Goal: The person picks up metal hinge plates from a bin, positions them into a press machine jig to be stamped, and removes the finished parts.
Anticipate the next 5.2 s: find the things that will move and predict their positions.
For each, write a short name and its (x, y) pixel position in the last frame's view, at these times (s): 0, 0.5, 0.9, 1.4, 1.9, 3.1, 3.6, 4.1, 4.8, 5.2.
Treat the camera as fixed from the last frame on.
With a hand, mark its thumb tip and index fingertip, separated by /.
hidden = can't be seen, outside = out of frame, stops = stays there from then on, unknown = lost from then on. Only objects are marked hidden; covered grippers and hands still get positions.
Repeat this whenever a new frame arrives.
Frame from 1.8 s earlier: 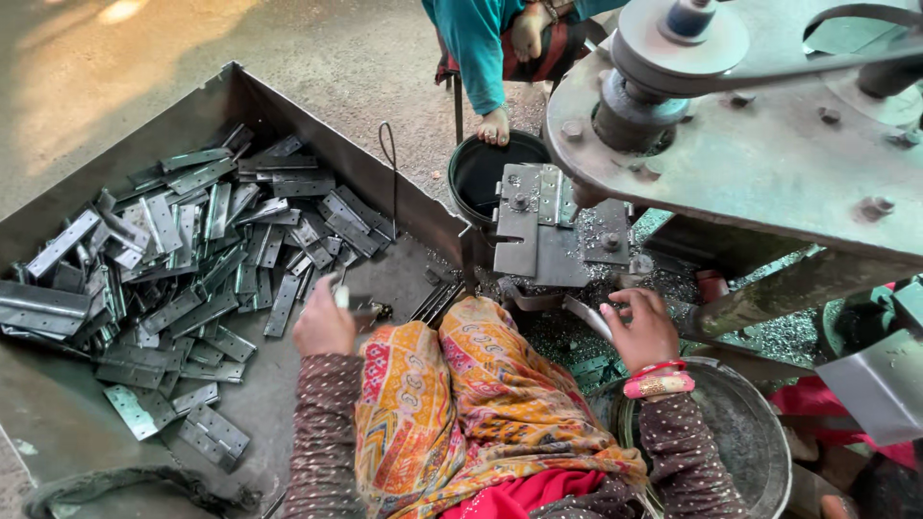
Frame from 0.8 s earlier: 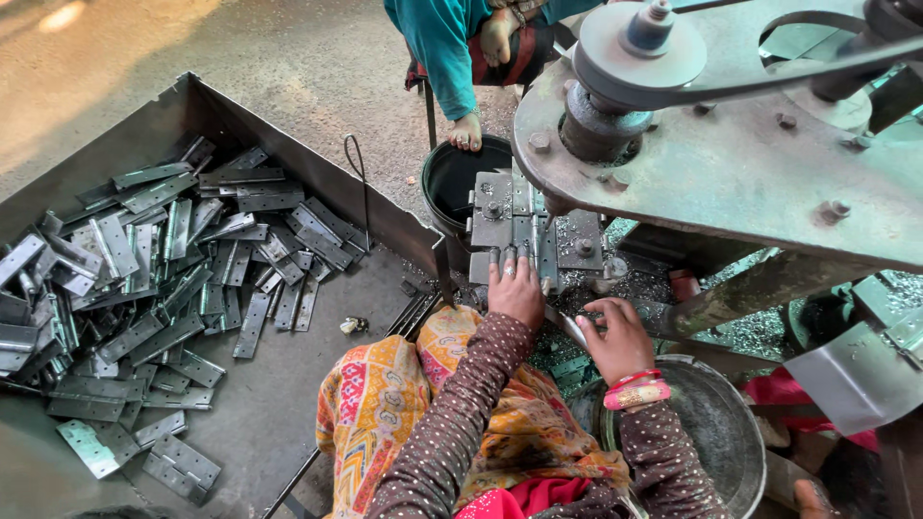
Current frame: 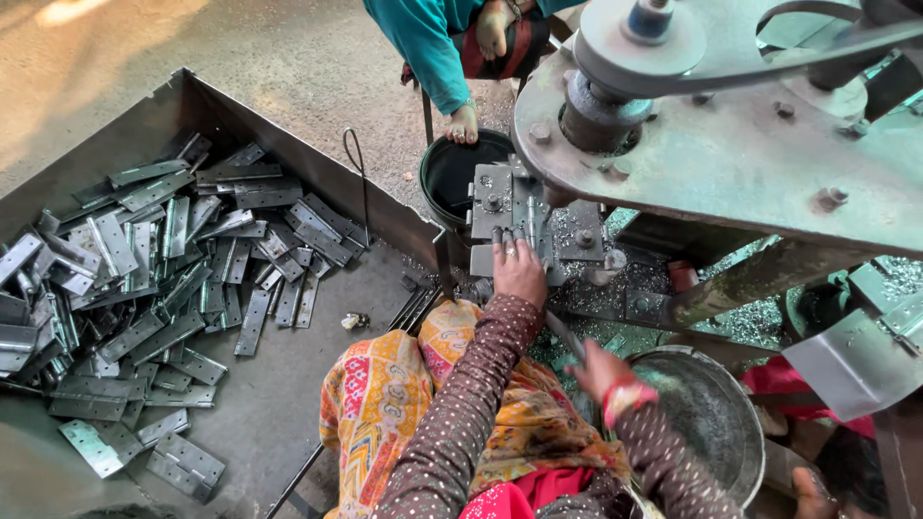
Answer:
steel hinge plate: (531, 219) (532, 208) (529, 208) (531, 193) (559, 288) (530, 250) (531, 248) (532, 228) (534, 212) (524, 191)
metal machine lever handle: (567, 337) (571, 329) (564, 337) (567, 341) (591, 339) (591, 339) (569, 341) (565, 344) (571, 336) (575, 346)
left hand: (532, 261)/(526, 243) (531, 257)/(527, 244) (527, 256)/(524, 243) (524, 241)/(522, 230) (555, 316)/(551, 300) (537, 279)/(524, 262) (532, 273)/(522, 251) (531, 270)/(524, 252) (532, 257)/(528, 243) (531, 252)/(527, 244)
right hand: (566, 366)/(586, 356) (565, 357)/(590, 348) (563, 362)/(587, 354) (565, 369)/(586, 367) (613, 305)/(638, 289) (576, 330)/(604, 309) (564, 367)/(586, 349) (563, 373)/(584, 364) (565, 363)/(588, 350) (571, 374)/(590, 372)

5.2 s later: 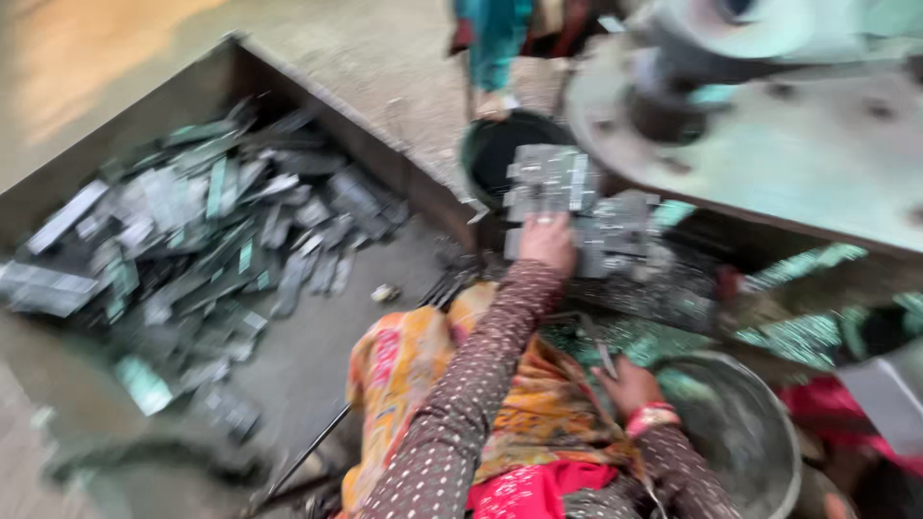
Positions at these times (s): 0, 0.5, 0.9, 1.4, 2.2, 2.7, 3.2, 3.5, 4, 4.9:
steel hinge plate: (290, 285) (290, 285) (283, 304) (307, 308) (575, 251) (570, 237) (572, 213) (571, 221) (571, 224) (573, 196)
metal machine lever handle: (600, 347) (623, 324) (623, 324) (603, 320) (601, 320) (588, 347) (596, 332) (597, 329) (592, 343) (587, 357)
left hand: (569, 247)/(565, 239) (327, 264)/(311, 254) (292, 322)/(280, 317) (302, 320)/(286, 305) (580, 283)/(564, 264) (565, 279)/(559, 259) (567, 257)/(562, 241) (565, 269)/(559, 254) (566, 270)/(561, 256) (566, 240)/(563, 231)
right hand: (592, 375)/(611, 375) (649, 314)/(664, 307) (644, 309)/(661, 302) (619, 311)/(636, 299) (614, 315)/(630, 301) (586, 377)/(608, 360) (592, 368)/(614, 359) (591, 360)/(616, 351) (588, 367)/(613, 359) (586, 376)/(606, 378)

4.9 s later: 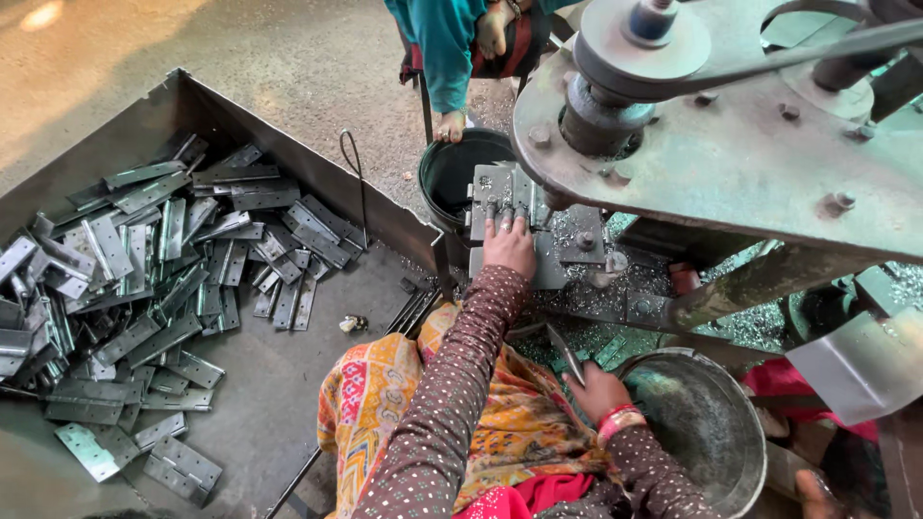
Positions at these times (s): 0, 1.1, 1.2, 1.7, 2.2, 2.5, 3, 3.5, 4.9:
steel hinge plate: (531, 199) (514, 249) (508, 242) (537, 247) (537, 244) (532, 220) (538, 229) (535, 203) (530, 196)
metal machine lever handle: (565, 355) (589, 338) (589, 338) (589, 338) (566, 348) (567, 330) (572, 336) (569, 343) (587, 328)
left hand: (530, 242)/(526, 234) (553, 268)/(550, 254) (544, 267)/(533, 244) (549, 282)/(533, 262) (536, 279)/(526, 261) (536, 257)/(525, 243) (538, 271)/(529, 254) (535, 262)/(532, 252) (291, 327)/(290, 330)
right hand: (567, 374)/(586, 373) (630, 311)/(651, 295) (630, 309)/(649, 295) (609, 310)/(631, 296) (567, 376)/(586, 349) (568, 365)/(589, 350) (569, 364)/(591, 354) (566, 368)/(589, 358) (610, 304)/(630, 298)

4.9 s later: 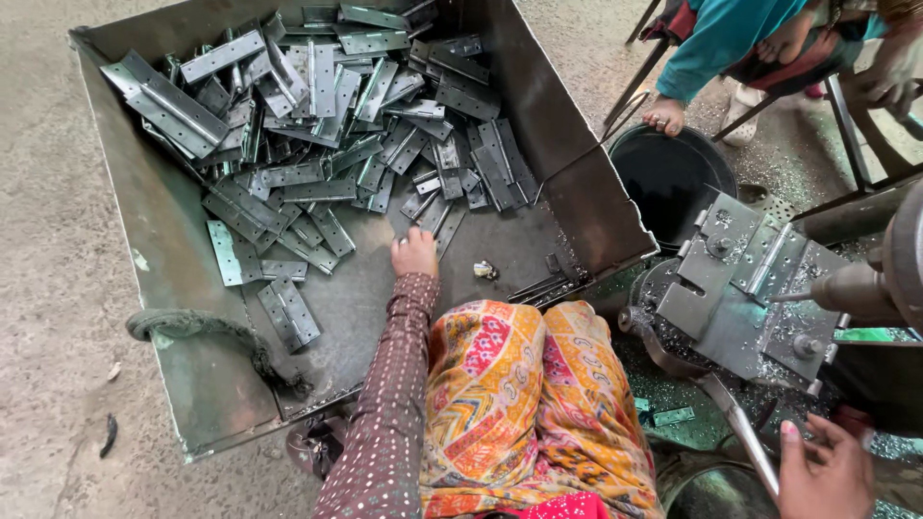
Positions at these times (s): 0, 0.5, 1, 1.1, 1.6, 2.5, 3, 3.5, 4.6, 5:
steel hinge plate: (447, 231) (395, 318) (405, 322) (404, 323) (432, 312) (733, 341) (737, 324) (734, 300) (760, 277) (754, 288)
metal machine lever handle: (744, 432) (744, 432) (744, 432) (744, 432) (727, 424) (736, 434) (676, 429) (668, 433) (675, 434) (726, 440)
left hand: (427, 241)/(424, 242) (385, 303)/(374, 290) (406, 295)/(396, 277) (398, 292)/(388, 275) (425, 301)/(419, 290) (726, 382)/(711, 345) (707, 368)/(706, 338) (720, 348)/(708, 322) (732, 315)/(727, 301) (722, 346)/(716, 333)
right hand: (785, 424)/(811, 432) (786, 424)/(805, 428) (779, 427)/(799, 429) (777, 427)/(797, 430) (764, 431)/(785, 426) (759, 432)/(775, 427) (660, 460)/(689, 459) (661, 457)/(682, 464) (667, 452)/(689, 459) (741, 438)/(765, 439)

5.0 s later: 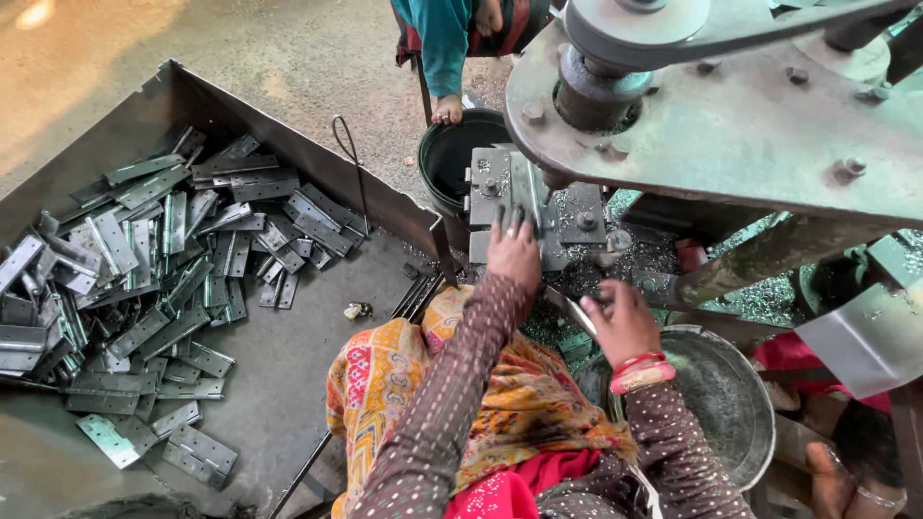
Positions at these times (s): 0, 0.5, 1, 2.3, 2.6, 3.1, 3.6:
steel hinge plate: (529, 195) (579, 268) (506, 226) (532, 214) (532, 194) (531, 196) (525, 181)
metal machine lever handle: (578, 316) (587, 320) (587, 320) (568, 340) (574, 313) (569, 325) (565, 327)
left hand: (534, 249)/(530, 242) (553, 283)/(550, 275) (526, 258)/(496, 228) (535, 249)/(525, 233) (534, 244)/(529, 234) (527, 245)/(525, 231) (522, 234)/(520, 221)
right hand: (586, 307)/(609, 297) (625, 290)/(647, 271) (621, 292)/(640, 275) (568, 361)/(586, 354) (568, 344)/(592, 332) (567, 350)/(590, 339) (568, 350)/(588, 345)

